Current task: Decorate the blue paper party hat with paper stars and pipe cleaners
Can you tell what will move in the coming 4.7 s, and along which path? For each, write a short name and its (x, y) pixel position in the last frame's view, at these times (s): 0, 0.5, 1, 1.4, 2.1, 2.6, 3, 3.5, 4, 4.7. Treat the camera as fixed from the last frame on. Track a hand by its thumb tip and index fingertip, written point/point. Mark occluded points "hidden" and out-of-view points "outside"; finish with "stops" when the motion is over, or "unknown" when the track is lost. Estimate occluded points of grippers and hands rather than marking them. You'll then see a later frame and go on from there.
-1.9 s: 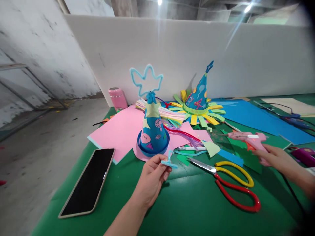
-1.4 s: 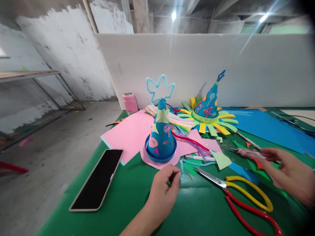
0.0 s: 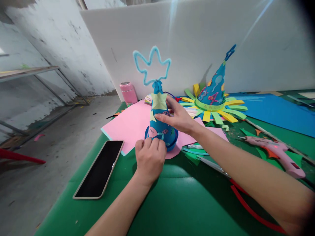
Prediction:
left hand: (164, 144)/(161, 149) (165, 142)/(161, 147) (164, 142)/(160, 146) (162, 141)/(158, 143) (150, 144)/(151, 140) (153, 145)/(155, 144) (153, 145)/(156, 146) (156, 146)/(156, 142) (154, 143)/(157, 143) (155, 143)/(157, 144)
right hand: (156, 116)/(156, 102) (156, 116)/(156, 103) (156, 116)/(157, 105) (156, 115)/(156, 102) (158, 119)/(158, 101) (155, 120)/(154, 105) (156, 118)/(155, 107) (156, 117)/(156, 105) (158, 121)/(160, 104) (162, 138)/(160, 137)

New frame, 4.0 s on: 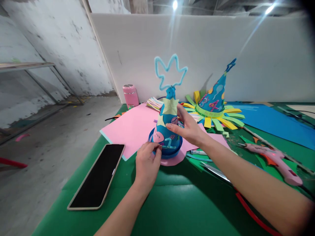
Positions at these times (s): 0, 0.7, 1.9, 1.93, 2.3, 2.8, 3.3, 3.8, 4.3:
left hand: (160, 147)/(162, 148) (161, 148)/(163, 148) (160, 147)/(159, 144) (160, 147)/(159, 144) (163, 149)/(163, 148) (164, 151)/(165, 153) (164, 149)/(164, 152) (165, 150)/(167, 152) (164, 152)/(163, 151)
right hand: (168, 125)/(170, 108) (170, 142)/(167, 141) (172, 140)/(172, 143) (172, 140)/(172, 143) (172, 142)/(173, 144) (173, 142)/(173, 144) (173, 142)/(173, 143) (174, 141)/(178, 142) (178, 147)/(182, 126)

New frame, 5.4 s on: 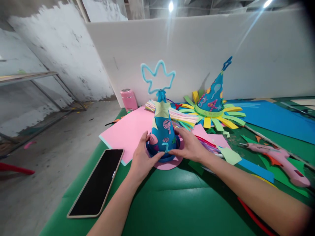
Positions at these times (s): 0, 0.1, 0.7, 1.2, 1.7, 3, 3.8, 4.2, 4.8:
right hand: (170, 153)/(171, 128) (169, 153)/(170, 128) (163, 150)/(170, 128) (172, 146)/(169, 130) (198, 118)/(197, 115) (164, 148)/(170, 122) (164, 145)/(169, 123) (164, 145)/(170, 123) (163, 148)/(171, 123)

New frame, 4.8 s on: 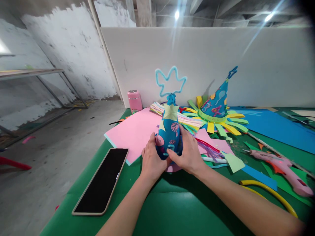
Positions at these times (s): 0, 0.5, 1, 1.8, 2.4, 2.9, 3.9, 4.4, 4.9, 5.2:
blue party hat with light blue crown topper and pink brim: (169, 136) (169, 136) (169, 136) (171, 135) (170, 135) (170, 134) (171, 136) (172, 137) (168, 140) (165, 142)
left hand: (169, 153)/(155, 133) (169, 153)/(154, 133) (170, 153)/(155, 133) (172, 158)/(153, 132) (165, 154)/(154, 132) (164, 153)/(153, 132) (156, 148)/(150, 130) (163, 147)/(163, 137) (162, 147)/(161, 134) (172, 161)/(158, 135)
right hand: (169, 150)/(178, 125) (169, 147)/(178, 125) (170, 148)/(177, 125) (172, 159)/(180, 125) (178, 155)/(180, 128) (179, 155)/(181, 127) (179, 158)/(180, 127) (180, 160)/(181, 130) (186, 166)/(178, 139) (184, 173)/(176, 147)

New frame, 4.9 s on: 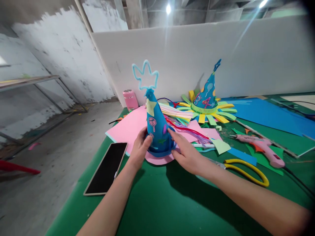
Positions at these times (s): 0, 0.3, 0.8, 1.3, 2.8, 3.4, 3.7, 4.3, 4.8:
red pipe cleaner: (188, 130) (188, 130) (188, 130) (188, 130) (188, 130) (179, 111) (191, 105) (197, 183) (201, 180)
left hand: (152, 135)/(153, 126) (163, 148)/(151, 127) (164, 144)/(154, 123) (162, 148)/(145, 123) (179, 161)/(182, 163) (180, 161)/(182, 164) (180, 159)/(184, 157) (177, 162)/(186, 167) (188, 177)/(194, 183)
right hand: (175, 151)/(167, 128) (173, 156)/(165, 135) (176, 158)/(171, 134) (190, 145)/(186, 132) (215, 125)/(216, 127) (197, 120)/(197, 123) (220, 117)/(219, 120) (250, 203)/(245, 204) (204, 187)/(191, 171)

